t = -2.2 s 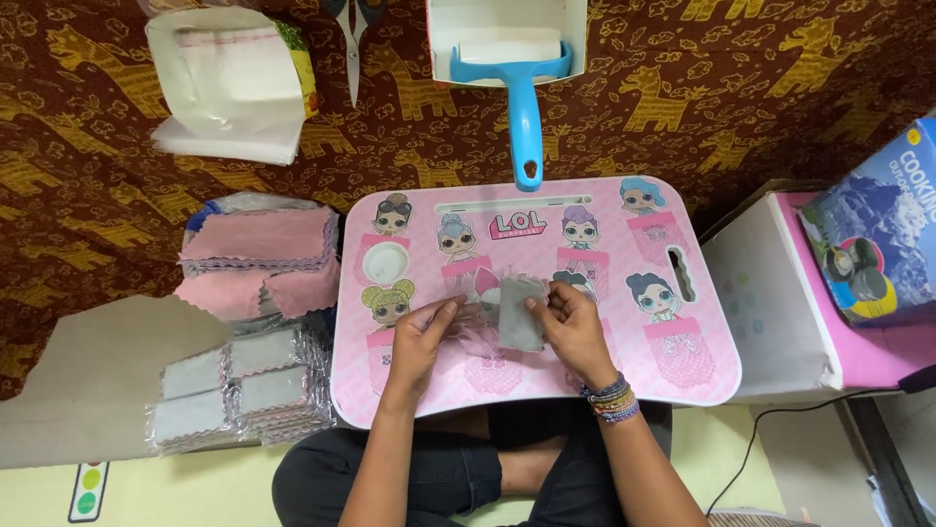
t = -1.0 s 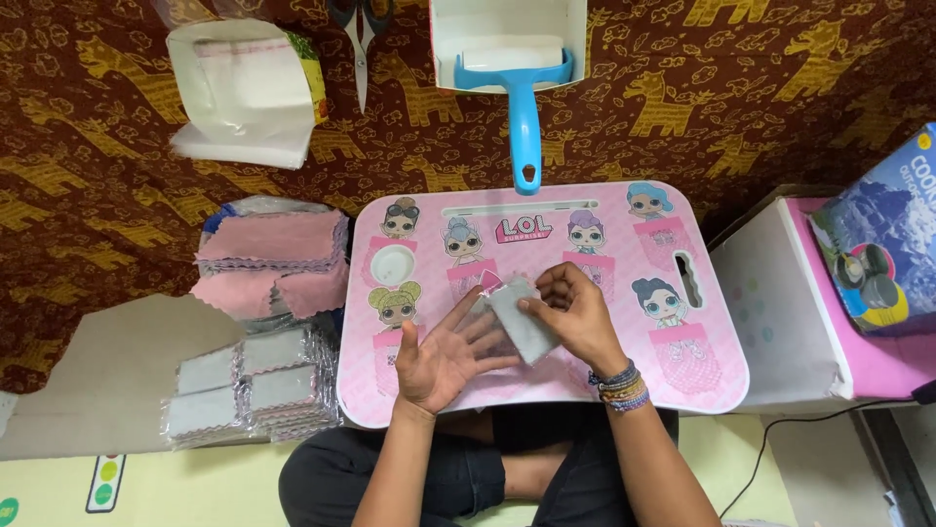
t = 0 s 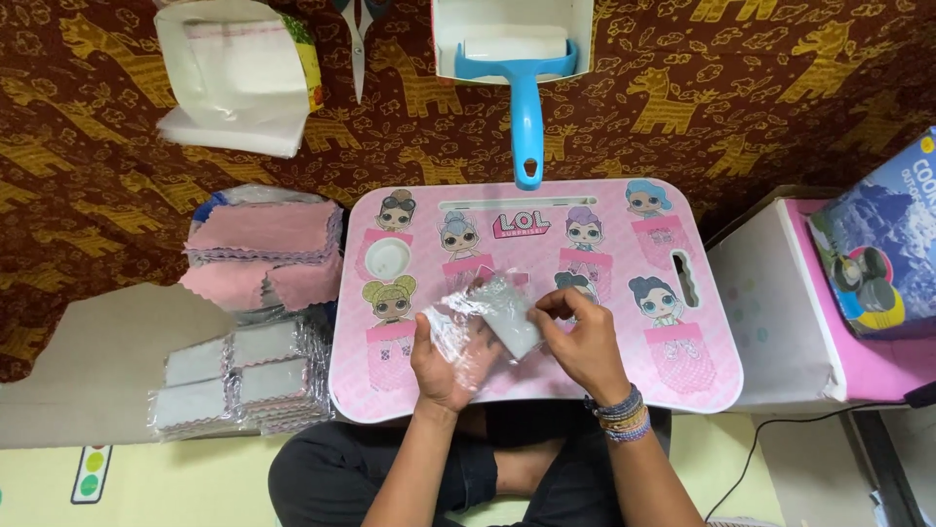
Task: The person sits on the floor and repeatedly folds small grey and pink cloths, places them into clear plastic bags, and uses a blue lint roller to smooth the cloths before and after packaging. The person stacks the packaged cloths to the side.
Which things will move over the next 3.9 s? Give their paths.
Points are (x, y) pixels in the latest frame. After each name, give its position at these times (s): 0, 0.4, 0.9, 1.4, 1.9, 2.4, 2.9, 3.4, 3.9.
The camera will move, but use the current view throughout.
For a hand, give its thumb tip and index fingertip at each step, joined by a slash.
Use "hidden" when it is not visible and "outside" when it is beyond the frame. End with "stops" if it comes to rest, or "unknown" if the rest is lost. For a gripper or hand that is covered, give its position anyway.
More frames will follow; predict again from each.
folded grey and pink cloths: (507, 316) (504, 305) (491, 309) (513, 324) (511, 331) (509, 337) (504, 327) (504, 329) (515, 326)
clear plastic bag: (480, 325) (483, 324) (479, 321) (502, 324) (507, 320) (506, 326) (504, 318) (505, 319) (515, 314)
left hand: (415, 307)/(473, 281) (438, 306)/(483, 286) (440, 312)/(478, 275) (461, 311)/(506, 287) (471, 304)/(505, 283) (473, 302)/(507, 278) (472, 298)/(490, 277) (467, 299)/(479, 277) (483, 309)/(488, 289)
right hand: (532, 312)/(537, 308) (516, 320)/(532, 299) (531, 304)/(537, 295) (520, 307)/(527, 305) (525, 319)/(535, 290) (502, 319)/(499, 303) (525, 330)/(536, 300) (536, 318)/(533, 310) (548, 312)/(548, 301)

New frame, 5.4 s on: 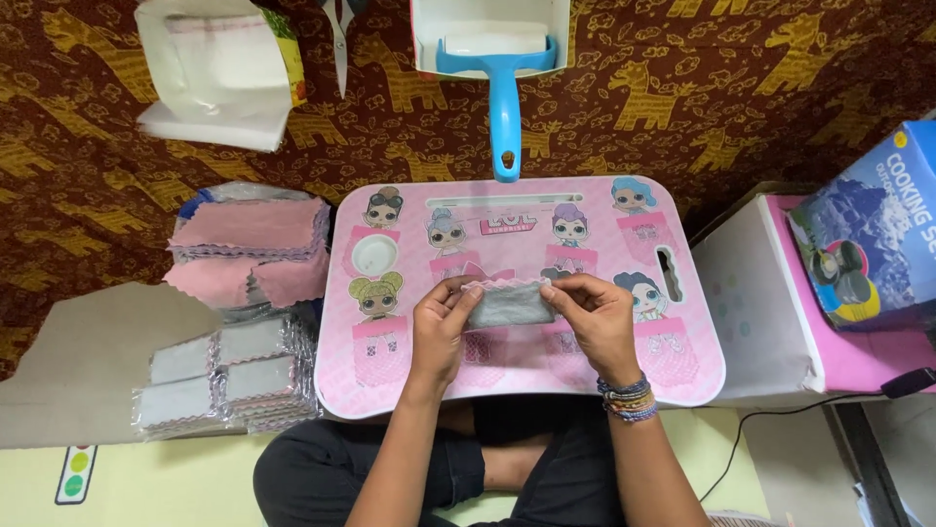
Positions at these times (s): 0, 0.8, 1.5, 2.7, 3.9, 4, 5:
clear plastic bag: (509, 290) (508, 291) (509, 294) (505, 293) (506, 317) (510, 317) (503, 311)
left hand: (480, 288)/(477, 276) (475, 284)/(476, 273) (486, 287)/(485, 274) (473, 291)/(472, 270) (480, 303)/(482, 281) (478, 303)/(480, 279) (481, 313)/(476, 283)
right hand: (544, 289)/(546, 281) (544, 285)/(546, 288) (539, 282)/(537, 271) (539, 285)/(533, 268) (547, 305)/(529, 294) (561, 296)/(529, 282) (532, 309)/(529, 290)

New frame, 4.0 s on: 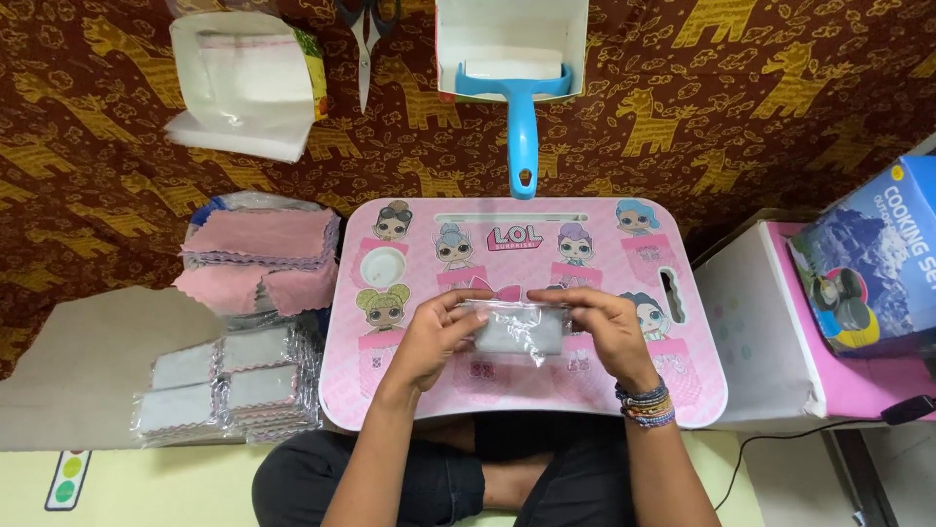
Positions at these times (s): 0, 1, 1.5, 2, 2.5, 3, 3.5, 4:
folded grey and pink cloths: (519, 331) (512, 326) (520, 312) (525, 316) (522, 326) (524, 326) (527, 318) (351, 302)
clear plastic bag: (519, 332) (512, 326) (520, 312) (525, 316) (522, 326) (524, 326) (527, 318) (351, 302)
left hand: (488, 317)/(490, 294) (490, 328)/(485, 298) (488, 339)/(506, 314) (509, 326)/(493, 293) (505, 324)/(480, 293) (514, 313)/(502, 310) (510, 318)/(498, 302) (319, 315)/(315, 301)
right hand: (571, 313)/(540, 298) (542, 324)/(539, 306) (566, 304)/(544, 305) (545, 308)/(548, 300) (545, 310)/(554, 305) (543, 308)/(553, 304) (557, 305)/(569, 305) (536, 310)/(541, 298)

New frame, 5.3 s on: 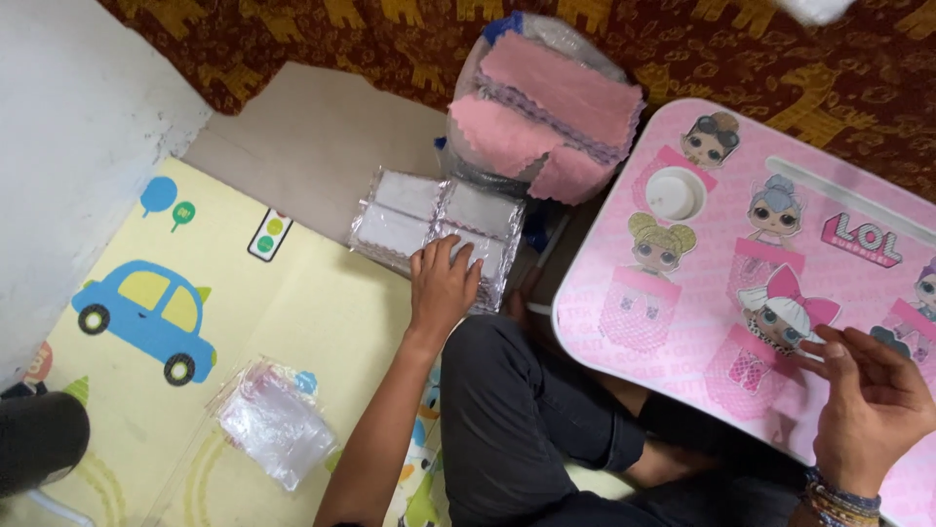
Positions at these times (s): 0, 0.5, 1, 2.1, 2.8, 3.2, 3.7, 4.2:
pink cloth with zigzag edges: (560, 88) (560, 88) (567, 91) (737, 274) (916, 299) (824, 330) (862, 344) (862, 344)
left hand: (478, 262)/(470, 246) (498, 108)/(514, 75) (496, 95)/(508, 81) (745, 270)/(768, 264) (821, 276)/(842, 278) (741, 359)/(749, 365) (746, 390)/(748, 358) (735, 385)/(740, 349)
right hand: (835, 340)/(846, 339) (888, 357)/(891, 354) outside (762, 340)/(870, 253) outside (913, 412)/(887, 389) outside outside

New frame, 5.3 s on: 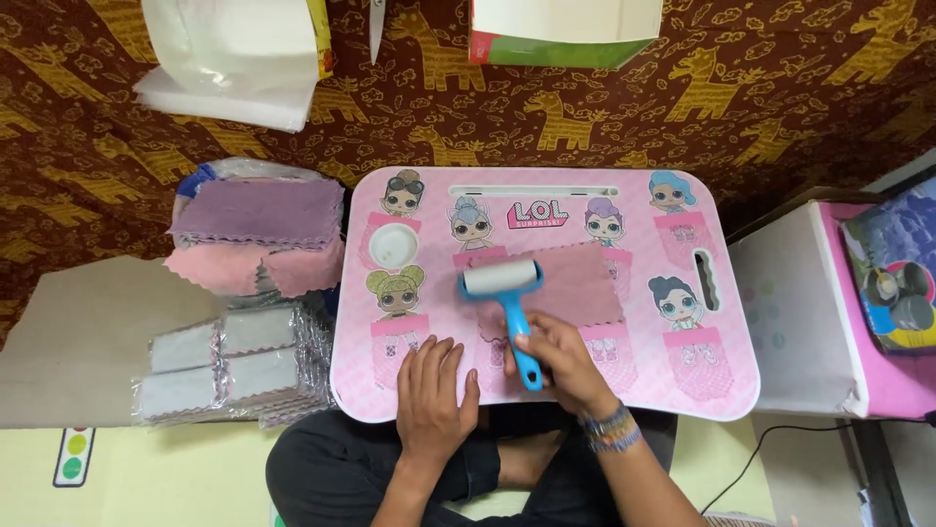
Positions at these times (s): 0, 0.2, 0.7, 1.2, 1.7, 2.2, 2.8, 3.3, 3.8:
blue lint roller: (509, 300) (501, 273) (551, 345) (531, 270) (579, 348) (557, 260) (608, 343) (603, 267) (624, 343)
left hand: (470, 370)/(461, 348) (470, 373)/(483, 336) (508, 391)/(484, 333) stops
right hand: (516, 336)/(505, 334) (505, 303)/(497, 302) (563, 394)/(541, 372) (534, 303)/(524, 299) (590, 395)/(568, 379) (562, 295)/(550, 289) (619, 389)/(602, 383) (607, 296)/(589, 294) (631, 385)/(617, 383)

